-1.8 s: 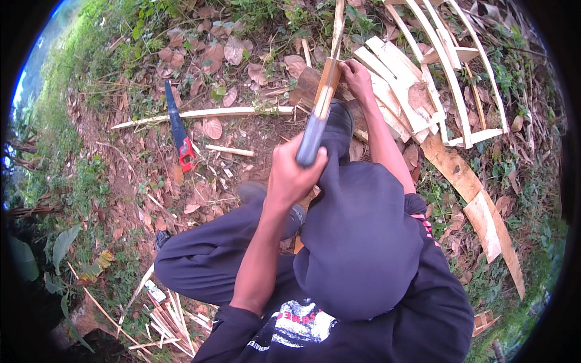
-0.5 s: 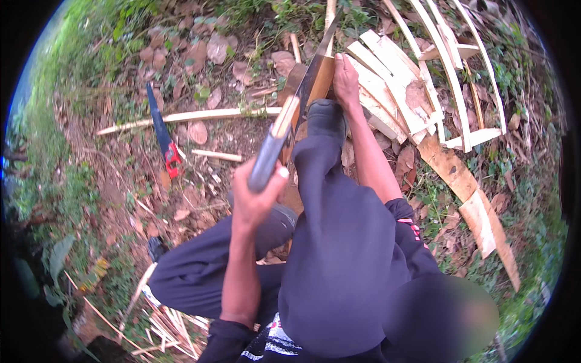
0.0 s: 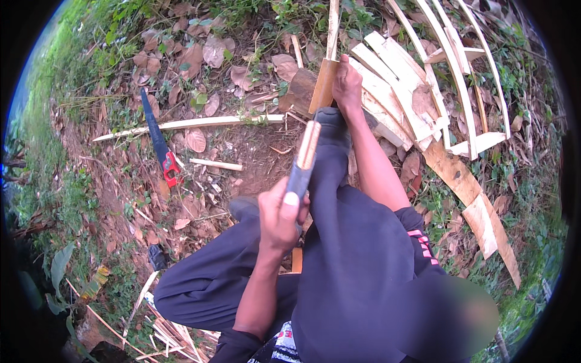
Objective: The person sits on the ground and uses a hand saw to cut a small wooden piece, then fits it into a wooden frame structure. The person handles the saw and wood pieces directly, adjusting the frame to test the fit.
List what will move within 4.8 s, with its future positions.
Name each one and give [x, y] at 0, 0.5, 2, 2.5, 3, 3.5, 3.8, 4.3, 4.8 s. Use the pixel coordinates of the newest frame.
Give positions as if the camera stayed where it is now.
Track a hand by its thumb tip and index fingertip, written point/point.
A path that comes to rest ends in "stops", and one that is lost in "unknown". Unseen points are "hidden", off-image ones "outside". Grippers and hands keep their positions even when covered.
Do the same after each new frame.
left hand: [298, 195]/[305, 199] [294, 201]/[304, 205] [290, 204]/[302, 207] [315, 124]/[323, 141] [303, 195]/[310, 202] [302, 183]/[313, 189] [312, 173]/[319, 178] [308, 188]/[319, 186] [311, 184]/[319, 175]
right hand: [341, 59]/[335, 68] [339, 56]/[334, 71] [339, 52]/[333, 70] [343, 47]/[336, 67] [345, 45]/[337, 65] stops

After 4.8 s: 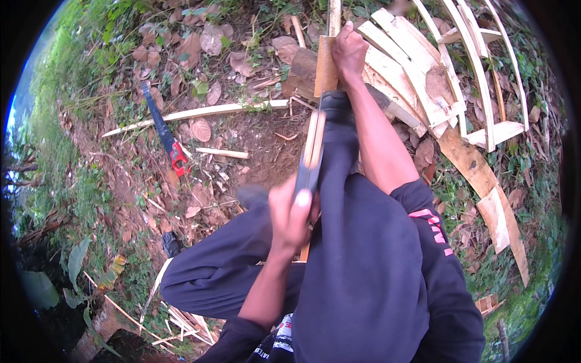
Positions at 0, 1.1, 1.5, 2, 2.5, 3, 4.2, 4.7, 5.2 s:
left hand: [307, 180]/[318, 169] [307, 157]/[317, 169] [324, 137]/[324, 157] [307, 188]/[322, 182] [303, 168]/[317, 164] [314, 163]/[326, 155] [312, 160]/[325, 147] [315, 111]/[326, 128] [311, 156]/[327, 156]

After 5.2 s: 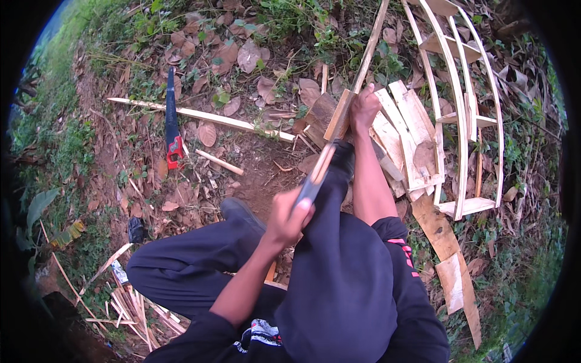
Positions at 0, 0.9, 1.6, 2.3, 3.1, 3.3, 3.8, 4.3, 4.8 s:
left hand: [308, 190]/[319, 193] [328, 145]/[330, 160] [303, 159]/[308, 173] [306, 197]/[297, 197] [305, 189]/[297, 190] [307, 191]/[299, 190] [304, 204]/[297, 201] [322, 181]/[317, 182] [302, 211]/[307, 189]

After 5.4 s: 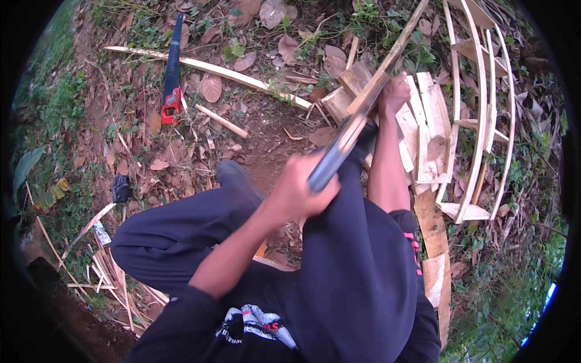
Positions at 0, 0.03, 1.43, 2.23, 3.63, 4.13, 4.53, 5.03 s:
left hand: [339, 177]/[338, 169] [338, 176]/[335, 170] [330, 170]/[329, 162] [334, 157]/[329, 153] [354, 111]/[349, 111] [387, 87]/[375, 97] [314, 98]/[310, 110] [288, 138]/[286, 145]
right hand: [404, 71]/[389, 87] [405, 71]/[389, 86] [407, 62]/[392, 77] [402, 55]/[388, 72] [395, 52]/[382, 65] [385, 79]/[387, 91] [398, 83]/[391, 88] [395, 70]/[390, 76]

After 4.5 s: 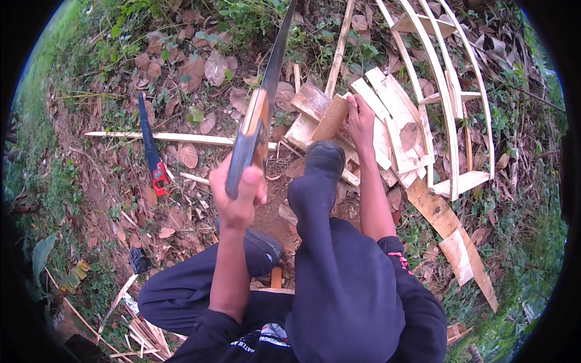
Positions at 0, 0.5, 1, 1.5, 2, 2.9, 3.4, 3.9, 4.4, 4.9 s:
left hand: [251, 168]/[261, 169] [251, 199]/[256, 201] [268, 210]/[273, 204] [251, 200]/[254, 206] [251, 201]/[256, 206] [254, 194]/[256, 195] [254, 199]/[258, 192] [258, 199]/[263, 190] [266, 203]/[269, 199] [271, 202]/[273, 200]
right hand: [350, 96]/[347, 103] [344, 85]/[342, 91] [348, 92]/[346, 90] [362, 126]/[368, 113] [350, 134]/[354, 127] [345, 108]/[347, 102] [329, 108]/[341, 90] [329, 96]/[330, 92] [333, 97]/[333, 99] [333, 92]/[334, 92]

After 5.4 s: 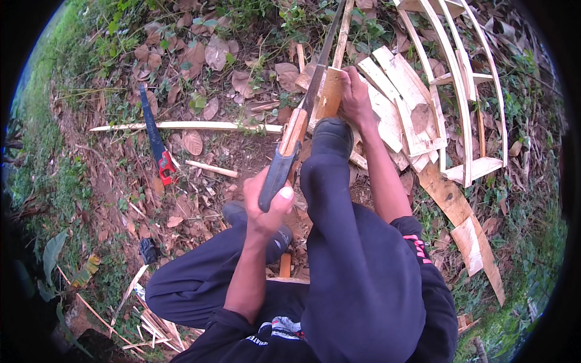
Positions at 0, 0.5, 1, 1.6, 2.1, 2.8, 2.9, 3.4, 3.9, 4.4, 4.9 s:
left hand: [287, 190]/[288, 186] [302, 184]/[301, 173] [301, 187]/[303, 170] [309, 187]/[303, 185] [314, 190]/[308, 181] [302, 204]/[296, 199] [299, 207]/[294, 202] [310, 167]/[309, 160] [322, 131]/[321, 130] [303, 204]/[299, 198] [307, 199]/[302, 193]

